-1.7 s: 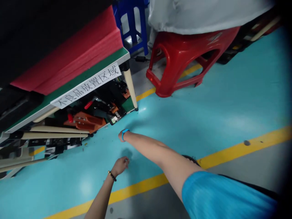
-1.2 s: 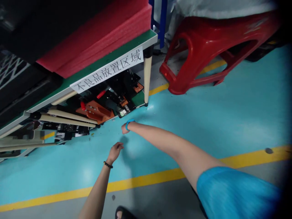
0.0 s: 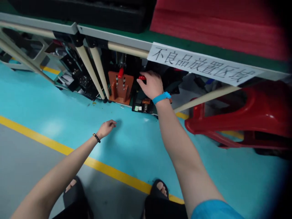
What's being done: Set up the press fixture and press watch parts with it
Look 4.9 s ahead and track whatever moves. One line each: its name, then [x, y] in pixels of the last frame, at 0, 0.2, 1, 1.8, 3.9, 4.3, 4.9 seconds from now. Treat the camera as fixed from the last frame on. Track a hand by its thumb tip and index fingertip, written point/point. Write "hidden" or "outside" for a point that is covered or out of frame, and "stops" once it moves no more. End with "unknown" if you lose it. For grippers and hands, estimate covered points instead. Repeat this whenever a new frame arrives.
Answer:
black toggle press fixture with white label: [144, 99] [143, 100] [142, 99] [145, 97] [122, 124] [120, 127] [121, 128]
left hand: [113, 125]/[117, 125] [112, 127]/[116, 126] [110, 131]/[113, 130] [108, 131]/[110, 126] [98, 124]/[100, 120] [101, 127]/[103, 125] [111, 134]/[110, 133]
right hand: [139, 80]/[140, 73] [138, 82]/[139, 76] [142, 83]/[140, 76] [149, 77]/[150, 72] [122, 108]/[121, 110] [118, 111]/[117, 112] [118, 116]/[114, 113]

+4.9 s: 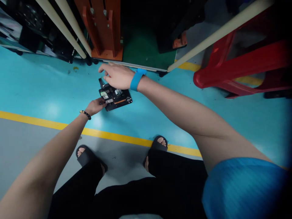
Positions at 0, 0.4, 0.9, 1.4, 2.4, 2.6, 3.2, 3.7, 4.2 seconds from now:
black toggle press fixture with white label: [116, 96] [117, 95] [116, 96] [116, 96] [113, 95] [112, 96] [107, 99] [103, 101] [112, 97]
left hand: [106, 104]/[105, 103] [109, 105]/[107, 99] [109, 106]/[107, 100] [106, 107]/[104, 102] [109, 112]/[110, 106] [110, 112]/[111, 106] [108, 118]/[111, 105] [102, 125]/[107, 108] [108, 117]/[111, 104]
right hand: [106, 77]/[100, 73] [107, 75]/[99, 73] [108, 76]/[99, 73] [108, 76]/[100, 73] [108, 77]/[101, 73] [106, 78]/[101, 74] [103, 83]/[118, 91] [107, 80]/[116, 89] [104, 76]/[98, 70]

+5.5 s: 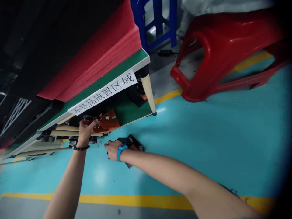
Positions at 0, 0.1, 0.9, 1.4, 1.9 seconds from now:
black toggle press fixture with white label: [131, 145] [132, 145] [126, 149] [120, 162] [120, 164]
orange toggle press fixture: [106, 122] [106, 122] [105, 129] [105, 131] [105, 132]
left hand: [97, 119]/[92, 120] [98, 124]/[90, 123] [104, 143]/[90, 142] [105, 147]/[89, 144] [106, 148]/[89, 145]

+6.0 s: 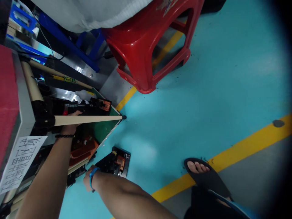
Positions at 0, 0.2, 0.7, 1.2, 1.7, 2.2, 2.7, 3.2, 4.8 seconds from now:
black toggle press fixture with orange-edged base: [91, 107] [89, 111] [92, 135] [93, 137] [92, 136] [92, 136] [92, 137] [92, 136] [85, 145]
left hand: [81, 113]/[81, 112] [79, 121]/[77, 120] [78, 141]/[76, 139] [78, 147]/[80, 145] [79, 145]/[80, 141] [79, 145]/[80, 141] [79, 145]/[80, 140] [79, 144]/[80, 140] [59, 138]/[65, 139]

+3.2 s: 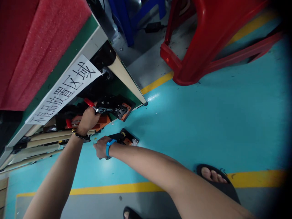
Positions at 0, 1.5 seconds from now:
black toggle press fixture with orange-edged base: [114, 107] [109, 112]
left hand: [101, 110]/[100, 107] [86, 94]/[91, 98]

